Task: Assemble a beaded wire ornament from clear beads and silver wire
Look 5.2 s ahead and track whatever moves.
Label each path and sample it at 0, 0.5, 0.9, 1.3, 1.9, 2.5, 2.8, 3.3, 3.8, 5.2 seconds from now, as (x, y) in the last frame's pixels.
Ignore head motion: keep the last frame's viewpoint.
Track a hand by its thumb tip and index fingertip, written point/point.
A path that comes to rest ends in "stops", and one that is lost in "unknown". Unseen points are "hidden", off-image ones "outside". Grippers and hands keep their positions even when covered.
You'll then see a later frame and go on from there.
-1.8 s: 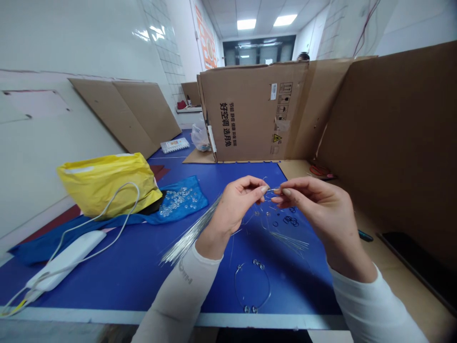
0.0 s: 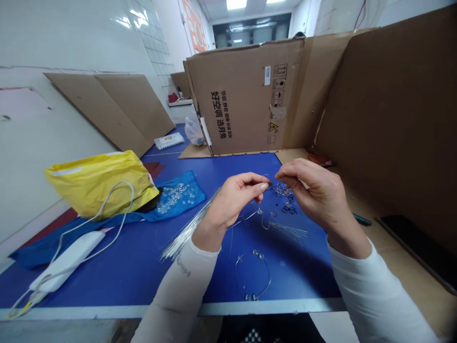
left hand: (271, 186)/(270, 183) (274, 189)/(271, 187) (273, 191)/(272, 190) (272, 189)/(269, 189) (271, 190)/(268, 190) (271, 188)/(267, 187) (271, 187)/(264, 185) (274, 190)/(268, 190) (277, 194)/(271, 193) (269, 185)/(268, 182)
right hand: (288, 175)/(277, 184) (280, 176)/(272, 180) (277, 176)/(272, 179) (276, 176)/(276, 179) (276, 180)/(277, 181) (276, 180)/(276, 180) (277, 180)/(275, 179) (282, 181)/(279, 184) (284, 186)/(281, 190) (285, 171)/(283, 171)

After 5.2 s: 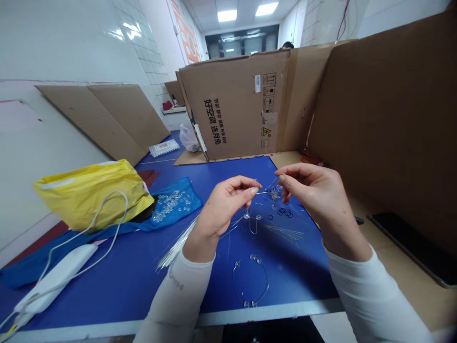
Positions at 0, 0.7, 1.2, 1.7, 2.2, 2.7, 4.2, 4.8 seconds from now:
silver wire ornament with clear beads: (256, 205) (252, 203) (250, 201) (249, 199) (248, 198) (249, 199) (254, 208) (253, 209)
left hand: (261, 190)/(261, 187) (257, 186)/(256, 183) (255, 185)/(254, 182) (254, 184)/(253, 181) (252, 183)/(250, 180) (255, 186)/(254, 181) (259, 194)/(262, 196) (261, 194)/(259, 196)
right hand: (276, 176)/(274, 176) (274, 175)/(275, 172) (274, 177)/(271, 176) (277, 176)/(270, 177) (280, 182)/(273, 182) (274, 185)/(267, 193) (262, 186)/(263, 185) (261, 189)/(262, 190)

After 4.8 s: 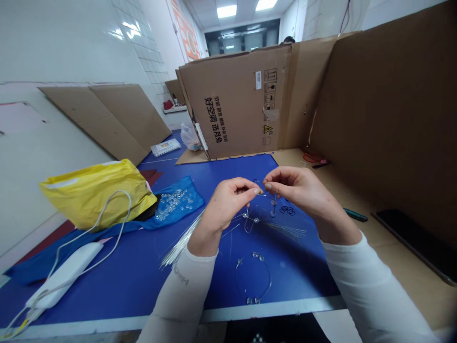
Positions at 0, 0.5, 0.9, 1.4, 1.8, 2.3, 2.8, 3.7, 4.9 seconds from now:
left hand: (263, 190)/(262, 193) (264, 189)/(266, 190) (263, 185)/(266, 183) (264, 185)/(268, 183) (261, 181)/(264, 195) (258, 177)/(263, 179) (260, 178)/(264, 171) (267, 179)/(268, 172) (267, 185)/(270, 179)
right hand: (264, 186)/(264, 187) (265, 184)/(267, 187) (272, 176)/(273, 181) (282, 168)/(279, 175) (272, 177)/(270, 184) (270, 181)/(264, 181) (275, 177)/(273, 184) (279, 176)/(276, 185) (283, 174)/(279, 178)

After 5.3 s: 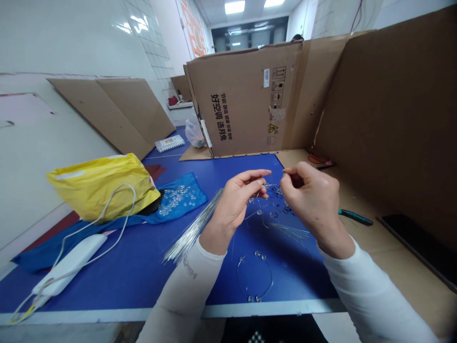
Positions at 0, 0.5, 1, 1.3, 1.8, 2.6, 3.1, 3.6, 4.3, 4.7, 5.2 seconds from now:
silver wire ornament with clear beads: (264, 198) (263, 193) (264, 195) (263, 196) (260, 192) (262, 187) (262, 190) (260, 190) (265, 194) (266, 195) (268, 194)
left hand: (269, 183)/(271, 173) (268, 178)/(268, 169) (270, 181)/(271, 172) (271, 180)/(271, 172) (268, 177)/(268, 168) (265, 174)/(273, 177) (268, 180)/(273, 177) (268, 181)/(269, 179) (268, 181)/(267, 180) (272, 182)/(270, 182) (275, 184)/(271, 183)
right hand: (288, 175)/(283, 177) (283, 178)/(278, 182) (283, 177)/(279, 185) (284, 176)/(280, 186) (284, 175)/(277, 177) (283, 177)/(278, 180) (283, 178)/(277, 178) (281, 178)/(276, 178) (282, 174)/(278, 177) (285, 173)/(282, 178) (287, 173)/(286, 181)

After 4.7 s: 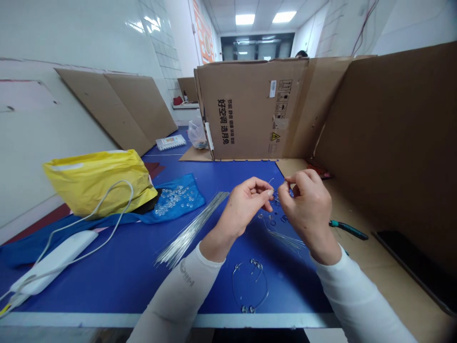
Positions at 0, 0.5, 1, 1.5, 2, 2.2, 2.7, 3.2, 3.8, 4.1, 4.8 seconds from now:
left hand: (275, 191)/(272, 190) (278, 192)/(273, 191) (276, 193)/(275, 189) (272, 193)/(274, 192) (271, 195)/(270, 196) (272, 196)/(269, 201) (269, 198)/(268, 199) (271, 198)/(268, 198) (273, 198)/(270, 198) (274, 197)/(271, 197) (271, 195)/(268, 195)
right hand: (288, 182)/(284, 187) (289, 183)/(289, 190) (292, 184)/(292, 191) (283, 184)/(280, 186) (277, 184)/(273, 186) stops

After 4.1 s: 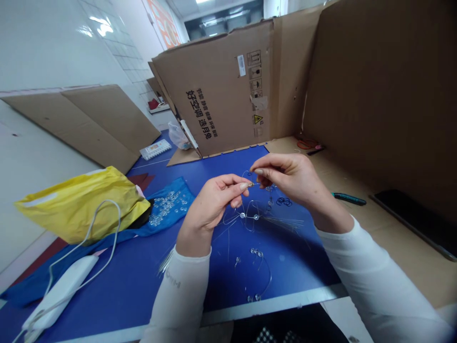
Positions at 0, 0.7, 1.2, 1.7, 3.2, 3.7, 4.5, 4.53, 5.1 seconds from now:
silver wire ornament with clear beads: (251, 201) (249, 202) (248, 200) (248, 197) (234, 199) (237, 199) (242, 202) stops
pliers with teal and black handles: (342, 197) (342, 197) (342, 197) (342, 197) (337, 189) (313, 211) (262, 179) (261, 179) (256, 177)
left hand: (253, 186)/(252, 185) (250, 183)/(249, 184) (250, 182)/(249, 185) (248, 179)/(247, 181) (231, 176)/(233, 179) (237, 178)/(238, 180) (243, 183)/(245, 182) (243, 184)/(245, 182) (250, 186)/(247, 182)
right hand: (254, 170)/(251, 174) (256, 171)/(249, 173) (258, 172)/(248, 174) (253, 170)/(245, 167) (339, 195)/(336, 190) (316, 222)/(301, 204) (262, 185)/(264, 188) (261, 185)/(264, 188) (259, 184)/(259, 190)

